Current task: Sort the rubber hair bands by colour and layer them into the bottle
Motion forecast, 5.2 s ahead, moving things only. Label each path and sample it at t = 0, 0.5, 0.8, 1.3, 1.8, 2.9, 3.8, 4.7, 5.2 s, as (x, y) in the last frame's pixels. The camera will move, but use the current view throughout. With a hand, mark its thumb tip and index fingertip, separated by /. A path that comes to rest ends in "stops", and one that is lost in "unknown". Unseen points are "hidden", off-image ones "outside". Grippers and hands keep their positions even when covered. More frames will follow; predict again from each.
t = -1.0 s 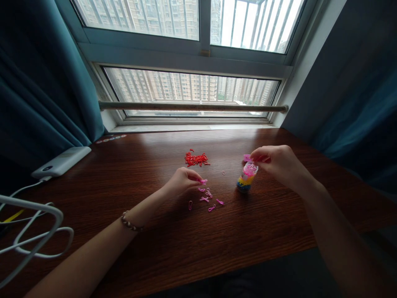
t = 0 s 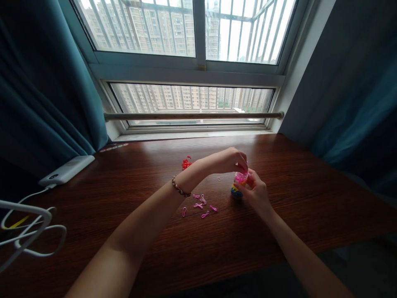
left hand: (247, 172)/(248, 176) (247, 172)/(246, 174) (251, 176)/(242, 183) (247, 180)/(247, 180) (204, 188)/(207, 188) (186, 196)/(190, 196) (187, 216)/(197, 198) (195, 202)/(198, 196) (197, 208)/(198, 205)
right hand: (237, 183)/(241, 170) (237, 183)/(240, 172) (237, 184)/(240, 170) (237, 183)/(241, 171) (262, 173)/(258, 166) (246, 159)/(241, 153) (202, 203)/(193, 202) (204, 200)/(200, 200) (200, 210)/(197, 202)

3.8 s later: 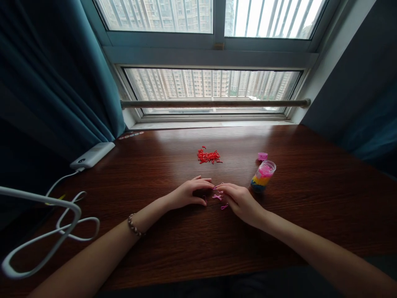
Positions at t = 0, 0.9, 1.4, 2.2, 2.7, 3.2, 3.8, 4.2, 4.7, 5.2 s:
cluster of pink hair bands: (219, 198) (218, 196) (219, 196) (222, 195) (226, 197) (225, 200) (273, 158) (267, 164) (266, 167) hidden
pale pink hair band: hidden hidden hidden hidden (218, 195) (216, 194) (214, 191) (215, 192) (215, 193) (234, 168)
left hand: (207, 206)/(216, 189) (215, 193)/(217, 188) (216, 199)/(217, 196) (216, 196)/(216, 197) (214, 195)/(215, 197) (211, 192)/(215, 194) (210, 189)/(213, 191) (211, 190)/(214, 192) (211, 190)/(214, 193) (232, 168)/(235, 168)
right hand: (224, 195)/(214, 193) (224, 192)/(220, 192) (220, 202)/(216, 193) (224, 196)/(221, 196) (228, 197)/(227, 198) (229, 201)/(227, 203) (273, 162)/(275, 162) (270, 162)/(270, 162) (266, 163)/(265, 160) (291, 200)/(289, 197)

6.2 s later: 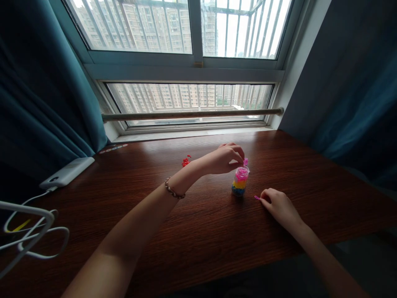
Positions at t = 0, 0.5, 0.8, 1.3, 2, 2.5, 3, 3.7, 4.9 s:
clear bottle with layered bands: (240, 182) (240, 182) (240, 182) (240, 182) (240, 182) (240, 182) (252, 169) stops
bright pink hair band: (257, 198) (247, 168) (241, 169) hidden hidden hidden hidden hidden hidden
pile of red hair bands: (187, 162) (187, 162) (187, 162) (187, 162) (187, 162) (187, 162) (187, 162) (187, 162) (188, 171)
left hand: (243, 166)/(245, 169) (212, 186)/(215, 188) (214, 187)/(216, 190) (213, 188)/(216, 190) (213, 187)/(216, 190) (213, 188)/(216, 190) (213, 188)/(216, 190) (213, 187)/(216, 189) (176, 159)/(178, 158)
right hand: (262, 198)/(262, 202) (252, 168)/(254, 171) (247, 168)/(245, 171) (246, 181)/(236, 164) (244, 180)/(233, 164) (247, 172)/(254, 157) (244, 177)/(257, 159) (246, 178)/(263, 160) (181, 159)/(182, 166)

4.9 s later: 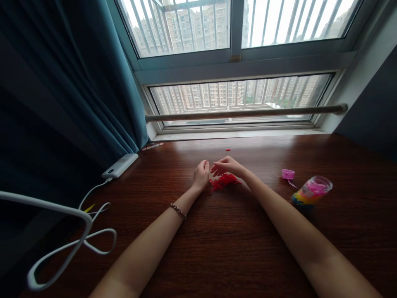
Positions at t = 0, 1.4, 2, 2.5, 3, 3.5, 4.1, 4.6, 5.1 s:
pile of red hair bands: (225, 180) (224, 182) (222, 183) (233, 203) (234, 205) (233, 208) (233, 213) stops
left hand: (208, 163)/(209, 162) (219, 175)/(221, 172) (221, 172)/(223, 173) (228, 184)/(235, 188) (227, 186)/(235, 192) (218, 179)/(225, 183) (225, 184)/(231, 191) (224, 184)/(230, 191) (237, 203)/(240, 200)
right hand: (214, 164)/(213, 170) (227, 157)/(226, 154) (226, 162)/(226, 171) (245, 185)/(239, 190) (247, 194)/(238, 196) (245, 196)/(237, 199) (246, 195)/(239, 199) (246, 194)/(241, 199) (243, 210)/(235, 208)

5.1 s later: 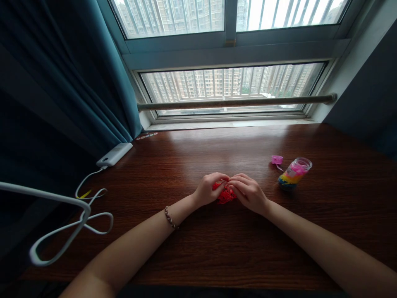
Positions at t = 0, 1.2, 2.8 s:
left hand: (227, 184)/(231, 181) (227, 185)/(229, 182) (238, 239)/(231, 221)
right hand: (233, 189)/(225, 187) (234, 191)/(224, 188) (239, 230)/(211, 198)

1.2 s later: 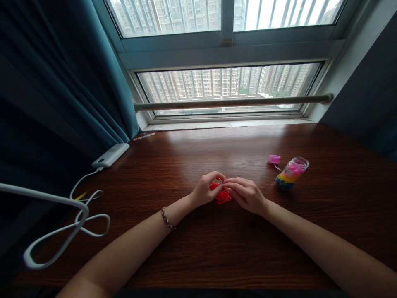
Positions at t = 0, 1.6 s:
left hand: (225, 185)/(227, 182) (234, 242)/(228, 222)
right hand: (232, 192)/(222, 188) (235, 232)/(207, 199)

